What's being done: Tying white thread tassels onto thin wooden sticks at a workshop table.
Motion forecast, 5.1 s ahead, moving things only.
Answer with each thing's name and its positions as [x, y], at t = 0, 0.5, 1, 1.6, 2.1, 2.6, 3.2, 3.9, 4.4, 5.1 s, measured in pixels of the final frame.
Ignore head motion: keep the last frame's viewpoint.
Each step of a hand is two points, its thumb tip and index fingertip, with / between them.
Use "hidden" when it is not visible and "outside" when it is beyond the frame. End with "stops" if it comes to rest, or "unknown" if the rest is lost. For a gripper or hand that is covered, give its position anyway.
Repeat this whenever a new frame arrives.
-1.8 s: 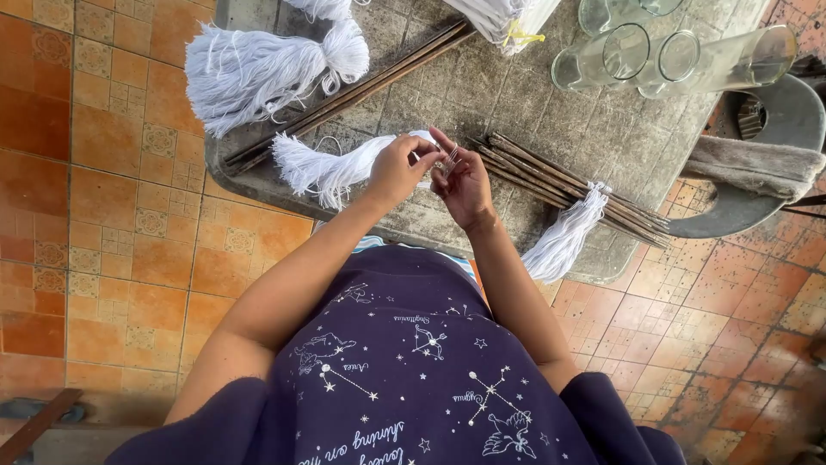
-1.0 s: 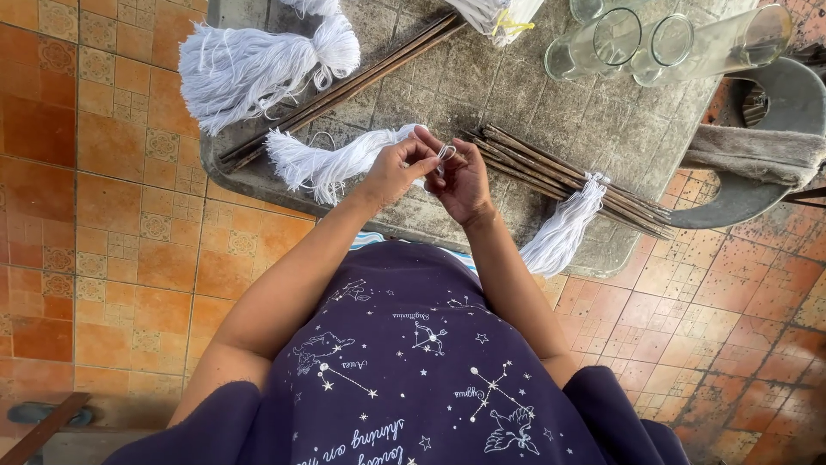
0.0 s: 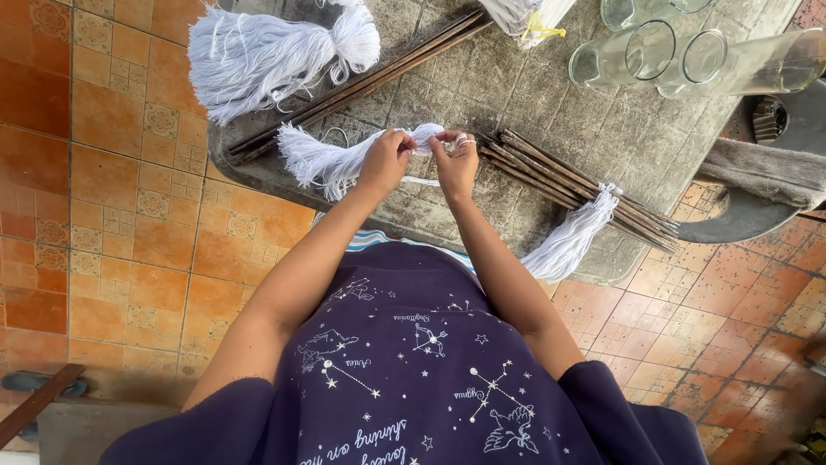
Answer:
bunch of looped white thread strands: [454, 146] [477, 179] [564, 216] [531, 257] [508, 249] [526, 246] [506, 259] [584, 257] [559, 232] [501, 266]
left hand: [411, 153]/[412, 148] [410, 150]/[412, 148] [516, 220]/[523, 239] [500, 259]/[481, 268] [485, 254]/[481, 254] [486, 274]/[484, 275] [489, 258]/[486, 251] [489, 277]/[485, 196] [432, 228]/[441, 231] [454, 272]/[453, 269]
right hand: [432, 140]/[438, 139] [488, 209]/[493, 204] [637, 190]/[650, 194] [477, 261]/[477, 246] [460, 254]/[467, 235] [484, 240]/[473, 227] [459, 257]/[459, 253] [519, 247]/[525, 245] [628, 213]/[613, 206] [450, 256]/[453, 254]

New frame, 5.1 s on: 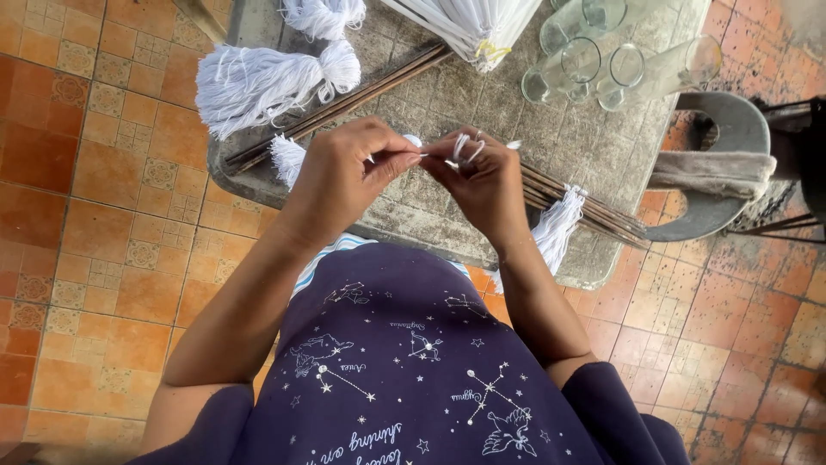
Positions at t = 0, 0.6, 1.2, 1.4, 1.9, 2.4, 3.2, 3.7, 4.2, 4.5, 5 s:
bunch of looped white thread strands: [458, 151] [439, 144] [423, 150] [425, 157] [453, 149] [456, 148] [443, 158] [443, 160] [448, 163] [444, 173] [461, 166]
left hand: [417, 149]/[417, 153] [398, 153]/[394, 154] [389, 167]/[398, 158] [384, 155]/[386, 147] [415, 167]/[421, 176] [424, 143]/[424, 142] [411, 144]/[410, 149] [417, 153]/[417, 157] [401, 143]/[402, 147] [410, 142]/[409, 150] [419, 151]/[415, 162]
right hand: [416, 156]/[418, 150] [410, 158]/[411, 128] [383, 167]/[375, 156] [412, 167]/[414, 160] [436, 148]/[442, 148] [445, 158]/[444, 162] [448, 153]/[431, 164] [433, 162]/[425, 169] [431, 168]/[426, 168] [422, 170]/[419, 170] [420, 173]/[426, 170]

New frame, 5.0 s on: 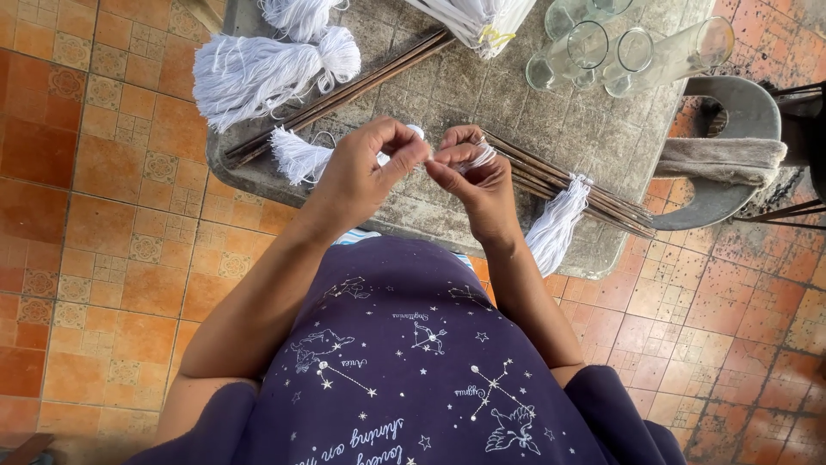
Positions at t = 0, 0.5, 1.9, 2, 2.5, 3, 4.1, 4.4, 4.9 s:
bunch of looped white thread strands: [467, 159] [478, 166] [467, 160] [467, 164] [455, 166] [477, 164] [457, 154] [504, 109] [532, 163]
left hand: [424, 145]/[420, 155] [424, 156]/[421, 162] [459, 185]/[432, 155] [469, 187]/[446, 165] [441, 176]/[435, 185] [355, 196]/[354, 197] [388, 149]/[393, 146] [456, 83]/[487, 87] [417, 98]/[437, 99]
right hand: [425, 167]/[431, 163] [433, 166]/[437, 162] [500, 148]/[443, 114] [491, 148]/[432, 120] [490, 151]/[438, 125] [525, 122]/[513, 135] [451, 153]/[448, 151] [467, 116]/[473, 117] [566, 172]/[569, 175]

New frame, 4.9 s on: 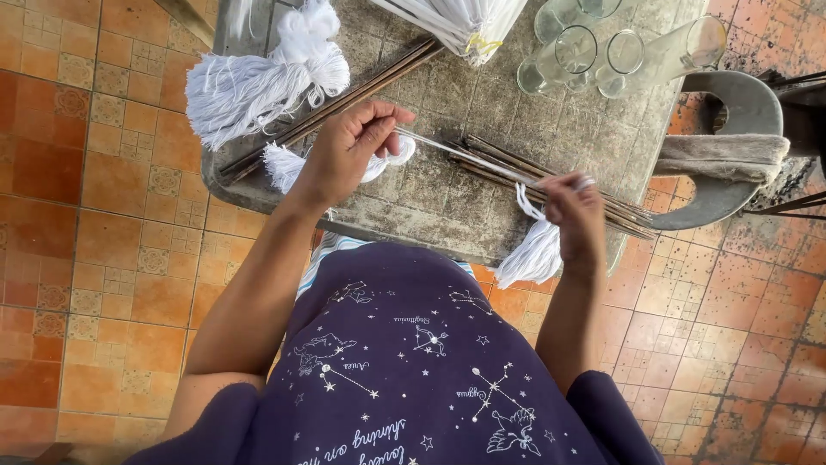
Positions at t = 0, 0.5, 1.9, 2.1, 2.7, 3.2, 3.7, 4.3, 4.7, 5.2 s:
bunch of looped white thread strands: [510, 178] [448, 187] [442, 206] [440, 206] [435, 214] [484, 193] [503, 169] [451, 166] [457, 195] [461, 176]
left hand: [390, 122]/[410, 121] [389, 139]/[387, 149] [436, 179]/[434, 182] [422, 170]/[417, 178] [417, 171]/[420, 170] [431, 211]/[444, 225] [398, 175]/[392, 177] [407, 202]/[418, 209] [421, 192]/[424, 183] [401, 198]/[395, 212]
right hand: [548, 185]/[551, 187] [429, 174]/[424, 189] [404, 212]/[402, 213] [412, 207]/[406, 203] [404, 218]/[400, 215] [477, 173]/[478, 173] [503, 169]/[526, 151] [407, 175]/[407, 166] [438, 205]/[443, 195] [442, 182]/[451, 180]

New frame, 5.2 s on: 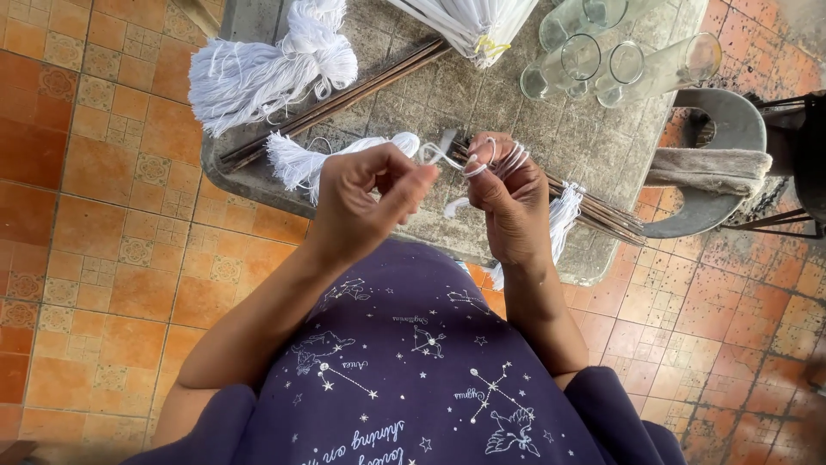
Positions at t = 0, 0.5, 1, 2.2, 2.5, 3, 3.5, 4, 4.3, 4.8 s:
bunch of looped white thread strands: [485, 163] [477, 168] [483, 165] [473, 178] [475, 170] [460, 169] [462, 170] [439, 176] [440, 159] [474, 179]
left hand: [429, 179]/[421, 194] [449, 160]/[446, 160] [453, 172]/[449, 165] [427, 154]/[422, 156] [425, 169]/[425, 172] [426, 182]/[425, 187] [419, 173]/[415, 181] [411, 155]/[428, 145] [445, 182]/[442, 180] [359, 204]/[350, 213]
right hand: [466, 167]/[474, 167] [455, 182]/[462, 181] [464, 166]/[460, 172] [442, 178]/[446, 158] [432, 168]/[434, 161] [444, 187]/[438, 181] [431, 178]/[436, 174] [454, 153]/[443, 168] [461, 142]/[410, 135] [528, 142]/[522, 141]

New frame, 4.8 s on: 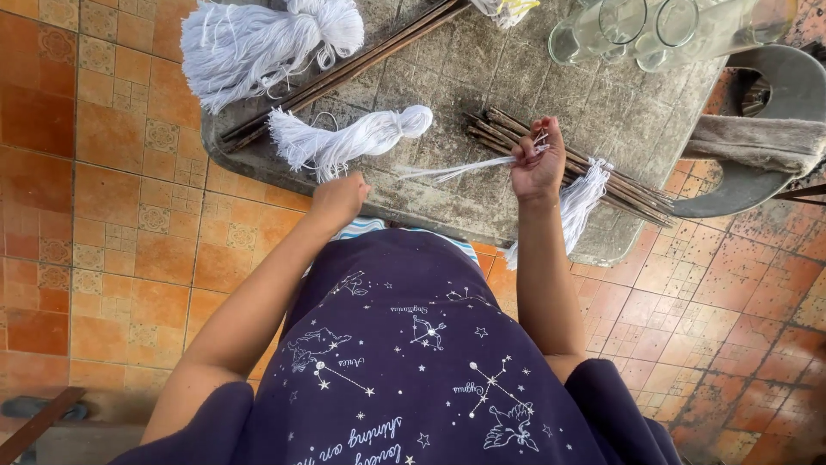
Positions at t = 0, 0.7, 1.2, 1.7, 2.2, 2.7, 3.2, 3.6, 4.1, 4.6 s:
bunch of looped white thread strands: [490, 163] [464, 141] [459, 130] [522, 141] [538, 174] [471, 179] [484, 180] [479, 183] [471, 183] [477, 187]
left hand: [367, 189]/[358, 198] [398, 133]/[400, 128] [396, 132]/[399, 130] [435, 96]/[448, 105] [423, 118]/[443, 126] [449, 138]/[443, 115] [455, 179]/[450, 187] [463, 193]/[461, 205] [457, 204]/[441, 220] [453, 185]/[446, 183]
right hand: [553, 122]/[545, 121] [414, 115]/[418, 115] [447, 106]/[454, 107] [471, 148]/[496, 143] [576, 186]/[585, 175] [454, 181]/[448, 186] [473, 176]/[460, 170] [463, 185]/[453, 180] [447, 192]/[442, 186] [435, 188]/[439, 195]

